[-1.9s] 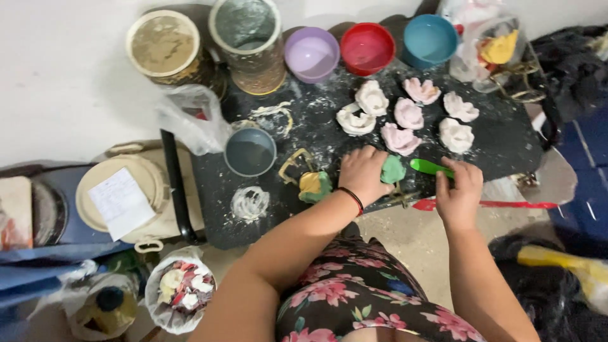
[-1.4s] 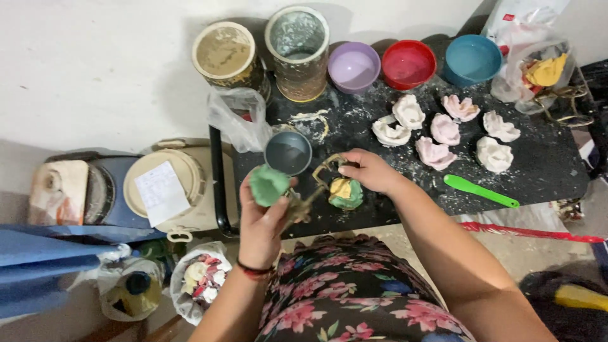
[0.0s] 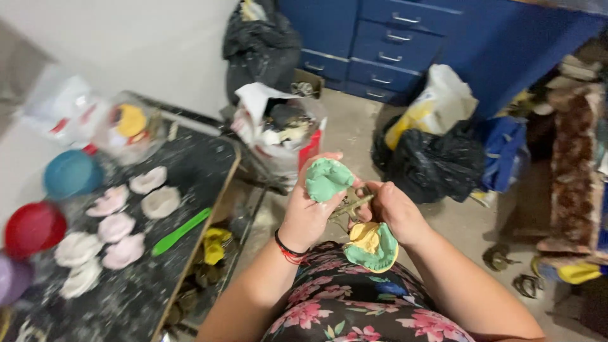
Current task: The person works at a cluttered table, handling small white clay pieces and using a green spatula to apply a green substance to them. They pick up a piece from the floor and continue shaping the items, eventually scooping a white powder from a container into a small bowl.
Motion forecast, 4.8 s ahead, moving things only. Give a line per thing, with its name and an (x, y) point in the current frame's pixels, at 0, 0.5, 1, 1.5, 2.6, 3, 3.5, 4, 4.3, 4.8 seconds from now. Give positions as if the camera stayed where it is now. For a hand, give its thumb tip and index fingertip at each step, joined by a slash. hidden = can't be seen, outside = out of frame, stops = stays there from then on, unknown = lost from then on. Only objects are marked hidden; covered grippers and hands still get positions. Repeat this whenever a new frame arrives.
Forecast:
green dental cast on metal frame: (328, 180) (378, 110) (374, 23) outside outside hidden hidden hidden hidden hidden
yellow and green dental cast on metal frame: (371, 245) (412, 169) (388, 94) (417, 6) outside hidden hidden hidden hidden hidden
left hand: (345, 189)/(337, 155) (384, 117)/(382, 86) (371, 30)/outside outside (331, 54)/(328, 64) (312, 42)/(303, 36) (309, 221)/(267, 214) (275, 297)/(234, 316) (248, 303)/(227, 305) outside
right hand: (385, 182)/(354, 199) (417, 98)/(396, 139) (401, 29)/(377, 48) outside outside (343, 23)/(338, 22) (289, 210)/(262, 205) outside outside outside

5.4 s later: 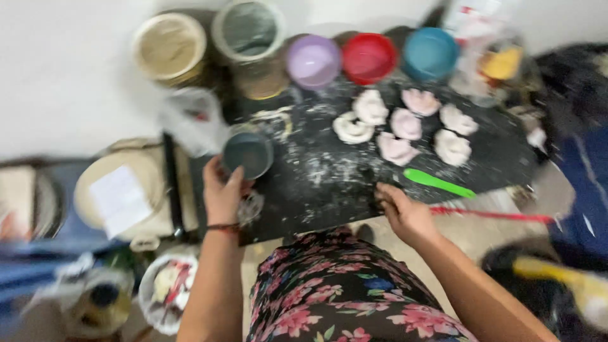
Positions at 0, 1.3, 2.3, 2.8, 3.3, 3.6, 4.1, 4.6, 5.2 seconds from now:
green spatula: (439, 183) (503, 212) (580, 185) (597, 185) (597, 184) (584, 184) (446, 189) (336, 245) (369, 230)
small grey bowl: (247, 155) (347, 176) stops
white and red trash sack: (508, 201) (508, 201) (523, 172) (524, 169) (525, 173) (527, 172) (533, 185) stops
left hand: (245, 169)/(222, 158) (493, 233)/(474, 248) (583, 203)/(556, 217) (602, 205)/(570, 215) (607, 209)/(571, 219) (596, 214)/(561, 223) (454, 227)/(455, 222) (350, 273)/(354, 271) (379, 259)/(381, 257)
right hand: (378, 204)/(378, 189) (496, 213)/(484, 215) (579, 182)/(582, 197) (586, 178)/(585, 193) (585, 178)/(584, 189) (578, 191)/(575, 196) (494, 216)/(483, 217) (378, 225)/(385, 182) (443, 201)/(461, 168)

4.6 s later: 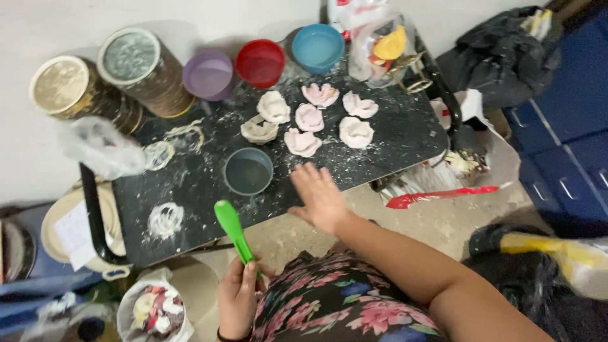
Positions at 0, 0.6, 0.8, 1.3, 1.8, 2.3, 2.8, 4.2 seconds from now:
green spatula: (237, 237) (260, 217) (282, 209) (302, 207) (320, 197) (333, 204) (353, 208) (268, 186)
white and red trash sack: (463, 163) (463, 163) (463, 163) (465, 152) (464, 145) (459, 145) (459, 149) (403, 195)
left hand: (252, 262)/(261, 260) (277, 244)/(285, 243) (296, 240)/(304, 242) (318, 236)/(322, 237) (336, 227)/(340, 228) (354, 235)/(357, 234) (369, 242)/(371, 240) (191, 306)/(198, 298)
right hand: (286, 213)/(291, 171) (360, 181)/(371, 147) (390, 164)/(412, 132) (503, 133)/(514, 145) (503, 137)/(513, 134) (497, 128)/(500, 133) (472, 193)/(463, 174) (274, 194)/(273, 183)

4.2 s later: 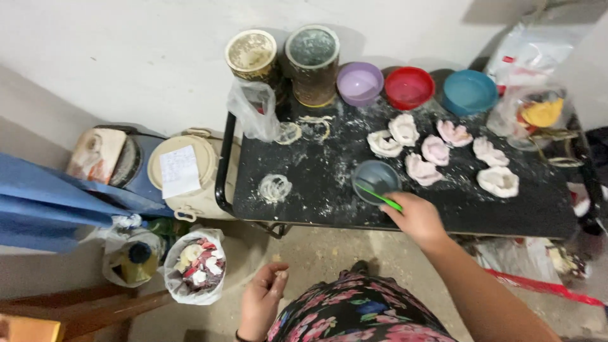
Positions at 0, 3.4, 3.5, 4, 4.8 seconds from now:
green spatula: (380, 197) (406, 243) (427, 247) (431, 196) (461, 220)
small translucent plastic bag: (254, 109) outside hidden hidden hidden
left hand: (284, 273)/(288, 269) outside (31, 303)/outside (276, 217)/(271, 194) (257, 85)/(243, 83)
right hand: (384, 207)/(385, 196) (397, 260)/(411, 260) (415, 263)/(431, 273) (417, 209)/(422, 198) (446, 234)/(456, 227)

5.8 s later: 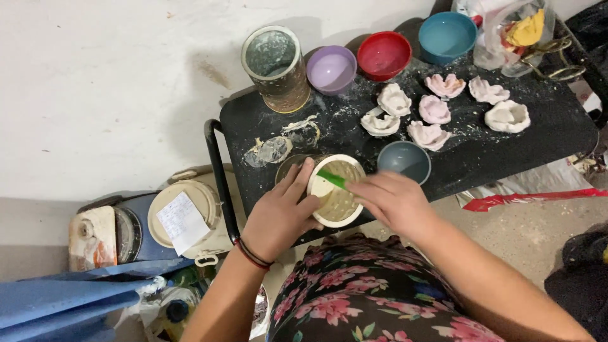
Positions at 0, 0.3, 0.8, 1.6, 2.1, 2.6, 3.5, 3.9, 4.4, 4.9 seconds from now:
green spatula: (336, 181) (344, 183) (353, 186) (436, 159) (432, 164) (352, 174) (365, 180) (407, 169) (426, 164) (351, 177)
brown canister of cream powder: (323, 187) (331, 185) (334, 179) (335, 174) (335, 176) (328, 172) (336, 179) (337, 178) (336, 178) (334, 184)
left hand: (323, 226)/(314, 202) (345, 227)/(336, 202) (349, 218)/(340, 197) (347, 210)/(337, 188) (346, 212)/(336, 192) (337, 209)/(326, 192) (355, 216)/(343, 195) (355, 216)/(345, 193) (349, 213)/(339, 193) (357, 222)/(347, 202)
right hand: (355, 194)/(348, 183) (350, 185)/(350, 179) (368, 174)/(363, 171) (467, 150)/(460, 146) (452, 192)/(445, 180) (370, 182)/(362, 177) (381, 171)/(372, 169) (432, 161)/(423, 157) (447, 183)/(438, 174) (354, 183)/(358, 184)

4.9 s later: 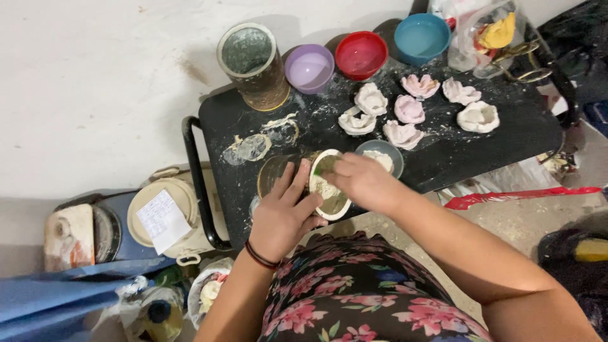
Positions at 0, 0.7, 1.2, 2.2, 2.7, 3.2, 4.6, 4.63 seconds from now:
green spatula: (324, 175) (340, 186) (407, 158) (409, 161) (330, 192) (336, 190) (400, 162) (402, 160)
left hand: (329, 219)/(319, 199) (331, 216)/(320, 198) (324, 211)/(311, 191) (323, 215)/(311, 193) (327, 218)/(319, 199) (330, 219)/(320, 201) (319, 213)/(306, 195) (318, 214)/(306, 195)
right hand: (327, 181)/(331, 182) (353, 181)/(350, 178) (434, 154)/(427, 151) (428, 160)/(424, 153) (330, 194)/(329, 189) (350, 186)/(347, 182) (410, 164)/(407, 156) (412, 162)/(409, 156)

